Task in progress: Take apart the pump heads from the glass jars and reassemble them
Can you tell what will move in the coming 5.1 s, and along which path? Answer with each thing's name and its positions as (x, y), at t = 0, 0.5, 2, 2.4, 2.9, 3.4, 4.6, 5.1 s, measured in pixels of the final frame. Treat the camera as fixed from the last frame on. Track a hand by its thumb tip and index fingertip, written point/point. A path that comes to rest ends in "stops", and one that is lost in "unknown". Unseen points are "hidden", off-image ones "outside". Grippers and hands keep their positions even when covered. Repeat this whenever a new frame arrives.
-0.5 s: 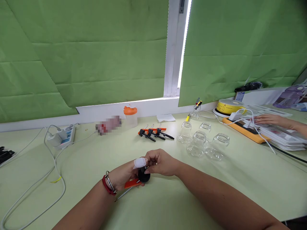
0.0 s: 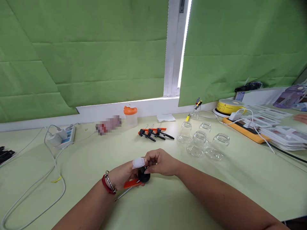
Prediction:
black and orange pump head: (142, 176) (143, 175) (140, 151) (135, 147) (127, 146) (127, 140) (139, 140) (138, 148)
black and orange pump head: (145, 134) (145, 134) (145, 134) (145, 134) (145, 134) (145, 134) (143, 138) (143, 148)
black and orange pump head: (153, 133) (153, 133) (153, 133) (153, 133) (153, 133) (152, 131) (149, 136) (148, 146)
black and orange pump head: (161, 133) (161, 133) (161, 133) (161, 133) (161, 133) (160, 130) (155, 136) (155, 146)
left hand: (147, 160)/(149, 169) (146, 158)/(149, 168) (149, 179)/(143, 140) (139, 152)/(135, 140) (128, 149)/(130, 142) (126, 142)/(128, 136) (139, 143)/(142, 135) (137, 153)/(140, 143)
right hand: (146, 176)/(146, 167) (145, 174)/(146, 166) (141, 165)/(136, 167) (152, 158)/(143, 161) (146, 156)/(140, 149) (153, 140)/(153, 129) (153, 146)/(150, 133) (153, 156)/(150, 141)

